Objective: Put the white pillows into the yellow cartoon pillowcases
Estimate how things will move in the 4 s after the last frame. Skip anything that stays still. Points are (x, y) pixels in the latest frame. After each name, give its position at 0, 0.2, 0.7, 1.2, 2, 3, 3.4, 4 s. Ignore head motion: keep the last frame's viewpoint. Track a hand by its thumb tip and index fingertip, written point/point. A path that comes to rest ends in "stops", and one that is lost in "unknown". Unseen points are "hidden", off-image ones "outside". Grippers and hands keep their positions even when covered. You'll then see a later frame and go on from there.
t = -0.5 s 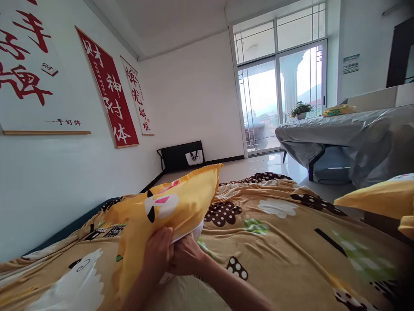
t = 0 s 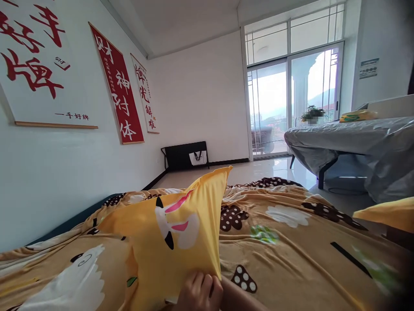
yellow cartoon rabbit pillowcase: (173, 238) (169, 240) (161, 235) (139, 232) (235, 223) (253, 277) (255, 295) (235, 267)
white pillow: (199, 244) (197, 249) (193, 260) (170, 275) (233, 265) hidden hidden hidden
left hand: (210, 281)/(217, 282) (204, 277)/(210, 275) (176, 266)/(185, 258) (121, 275)/(125, 265) (180, 245)/(189, 243) (162, 220)/(167, 221) (132, 235)/(129, 239) (109, 178)/(105, 188)

